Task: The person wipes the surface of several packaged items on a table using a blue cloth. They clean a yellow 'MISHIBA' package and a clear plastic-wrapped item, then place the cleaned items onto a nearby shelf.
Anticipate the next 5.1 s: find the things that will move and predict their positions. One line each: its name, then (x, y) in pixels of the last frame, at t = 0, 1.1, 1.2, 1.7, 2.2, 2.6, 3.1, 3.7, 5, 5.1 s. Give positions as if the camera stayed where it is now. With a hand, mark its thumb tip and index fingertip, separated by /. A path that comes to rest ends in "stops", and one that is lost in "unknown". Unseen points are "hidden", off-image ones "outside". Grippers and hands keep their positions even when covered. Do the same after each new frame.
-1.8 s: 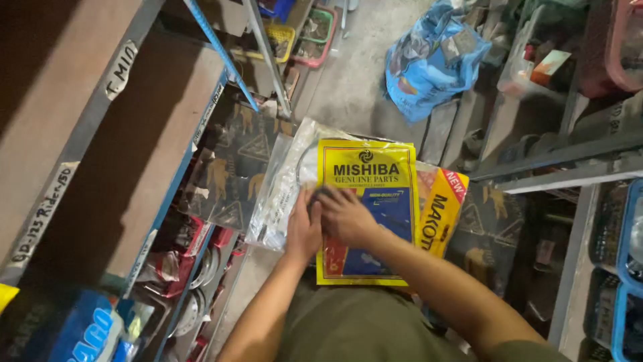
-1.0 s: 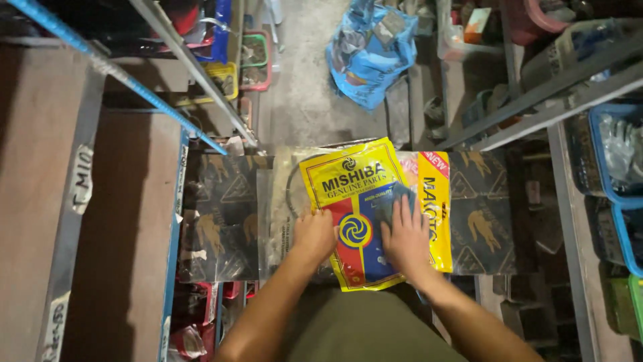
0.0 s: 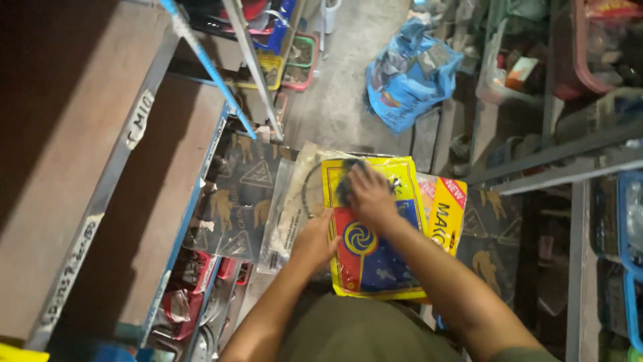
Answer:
blue cloth: (354, 181) (388, 167) (403, 176) (350, 241) (412, 220) (377, 161) (330, 224) (399, 184) (351, 238) (354, 218)
left hand: (337, 240)/(329, 210) (338, 245)/(331, 226) (338, 246)/(330, 224) (333, 245)/(335, 210) (334, 247)/(331, 211) (329, 247)/(324, 209) (328, 257)/(315, 202) (344, 246)/(327, 212) (335, 234)/(338, 212) (337, 235)/(338, 210)
right hand: (350, 196)/(349, 174) (379, 180)/(388, 159) (390, 190)/(403, 170) (337, 269)/(342, 242) (399, 242)/(411, 218) (368, 176)/(371, 154) (329, 247)/(316, 228) (396, 207)/(395, 183) (353, 254)/(345, 240) (355, 230)/(347, 217)

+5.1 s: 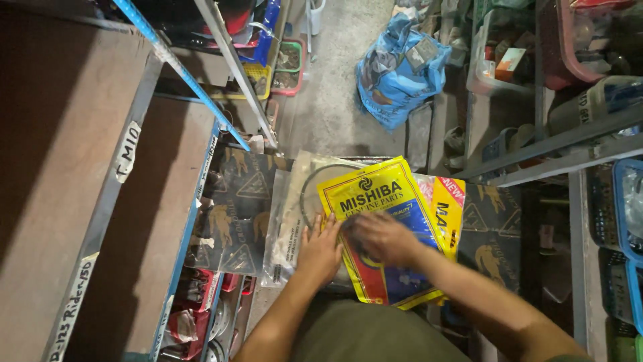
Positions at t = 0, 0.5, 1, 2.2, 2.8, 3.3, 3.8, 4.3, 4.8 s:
yellow MISHIBA package: (385, 232) (377, 228) (378, 227) (384, 239) (384, 238) (388, 229) (387, 230) (365, 230) (373, 236)
blue cloth: (357, 230) (353, 227) (419, 234) (367, 178) (354, 201) (383, 264) (433, 251) (404, 196) (336, 198)
left hand: (341, 248)/(339, 222) (342, 241)/(336, 211) (367, 257)/(348, 223) (363, 270)/(343, 241) (351, 239)/(337, 217) (359, 224)/(351, 197) (364, 228)/(356, 203) (351, 255)/(335, 231) (357, 263)/(332, 243)
right hand: (359, 242)/(350, 230) (354, 242)/(351, 221) (408, 252)/(417, 231) (361, 185)/(363, 168) (347, 219)/(349, 196) (376, 288)/(377, 261) (421, 267)/(434, 247) (394, 216)/(394, 194) (329, 215)/(323, 194)

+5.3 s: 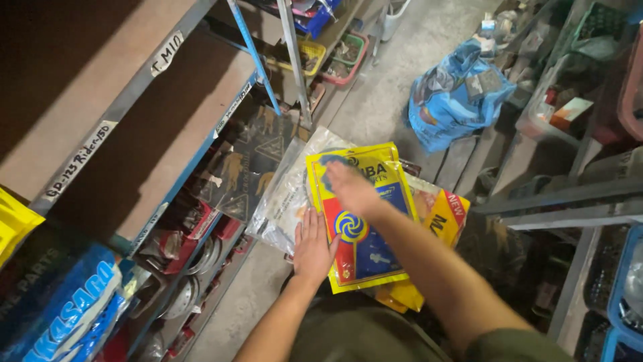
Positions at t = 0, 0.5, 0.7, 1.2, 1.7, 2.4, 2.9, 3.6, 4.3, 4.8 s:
yellow MISHIBA package: (364, 216) (363, 217) (365, 210) (371, 210) (350, 211) (356, 208) (360, 216) (359, 209) (377, 205) (358, 203)
blue cloth: (336, 172) (393, 163) (401, 184) (345, 246) (388, 205) (321, 244) (317, 209) (388, 163) (366, 240) (407, 220)
left hand: (340, 236)/(320, 215) (329, 235)/(322, 202) (333, 231)/(326, 206) (334, 222)/(331, 210) (321, 235)/(314, 204) (309, 237)/(301, 216) (304, 233)/(299, 210) (326, 226)/(324, 197) (339, 224)/(348, 182) (325, 227)/(321, 190)
right hand: (333, 189)/(327, 169) (378, 171)/(383, 153) (382, 194)/(398, 176) (331, 274)/(333, 249) (370, 219)/(379, 200) (323, 274)/(317, 262) (317, 232)/(311, 222) (372, 172)/(385, 156) (347, 256)/(357, 234) (384, 235)/(396, 216)

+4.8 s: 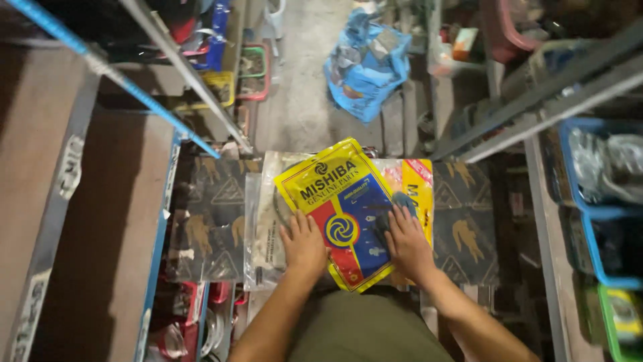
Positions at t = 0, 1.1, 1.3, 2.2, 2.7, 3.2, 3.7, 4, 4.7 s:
yellow MISHIBA package: (349, 214) (362, 223) (358, 219) (356, 211) (353, 211) (351, 222) (359, 228) (360, 227) (357, 212)
blue cloth: (400, 211) (342, 252) (327, 243) (340, 203) (396, 237) (351, 171) (321, 175) (329, 165) (336, 170)
left hand: (329, 251)/(309, 218) (336, 273)/(305, 240) (317, 269)/(302, 238) (330, 248)/(317, 207) (342, 249)/(317, 212) (345, 262)/(317, 231) (357, 269)/(325, 235) (357, 268)/(318, 237) (322, 214)/(308, 191)
right hand: (386, 233)/(389, 212) (351, 284)/(332, 263) (344, 276)/(323, 254) (331, 229)/(330, 207) (385, 259)/(389, 237) (350, 188)/(347, 165) (319, 196)/(309, 181) (323, 184)/(321, 167) (329, 189)/(324, 168)

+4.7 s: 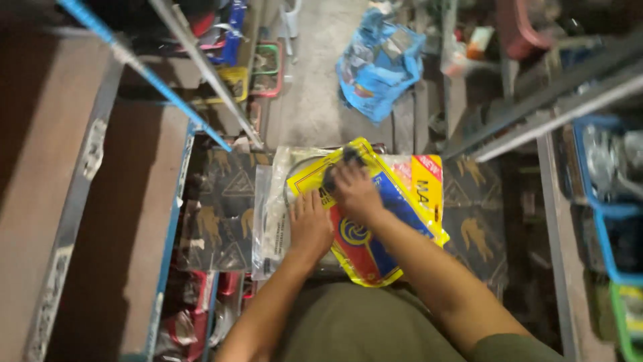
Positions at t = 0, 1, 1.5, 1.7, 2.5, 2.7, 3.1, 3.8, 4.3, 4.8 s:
yellow MISHIBA package: (365, 213) (368, 222) (367, 228) (367, 229) (371, 231) (362, 226) (366, 217) (372, 219) (356, 233) (360, 227)
blue cloth: (344, 171) (418, 220) (365, 165) (339, 171) (347, 169) (358, 168) (350, 222) (348, 236) (301, 188) (365, 166)
left hand: (330, 215)/(316, 191) (362, 264)/(342, 221) (358, 267)/(321, 237) (353, 268)/(319, 237) (358, 269)/(322, 237) (345, 263)/(317, 235) (327, 242)/(322, 238) (318, 245)/(320, 244) (319, 254)/(306, 225) (345, 255)/(318, 236)
right hand: (337, 190)/(332, 169) (401, 235)/(412, 215) (355, 178)/(359, 158) (333, 188)/(328, 170) (342, 182)/(338, 167) (349, 189)/(350, 168) (336, 249)/(335, 224) (342, 265)/(339, 241) (300, 210)/(291, 190) (356, 180)/(360, 160)

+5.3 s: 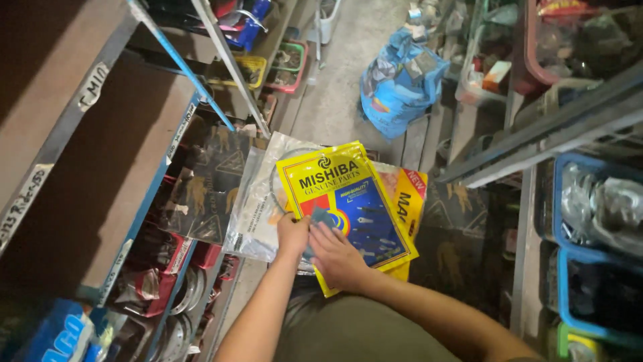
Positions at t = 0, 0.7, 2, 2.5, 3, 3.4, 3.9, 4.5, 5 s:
yellow MISHIBA package: (345, 216) (301, 183) outside outside outside outside outside outside hidden
blue cloth: (321, 224) (386, 229) hidden hidden hidden hidden hidden (322, 206) (350, 228)
left hand: (311, 218)/(306, 219) (255, 178)/(259, 174) outside outside outside outside outside (261, 210)/(261, 203) (290, 196)/(265, 171)
right hand: (311, 258)/(307, 233) (368, 252)/(371, 235) outside outside outside outside outside (312, 205)/(313, 195) (343, 252)/(346, 223)

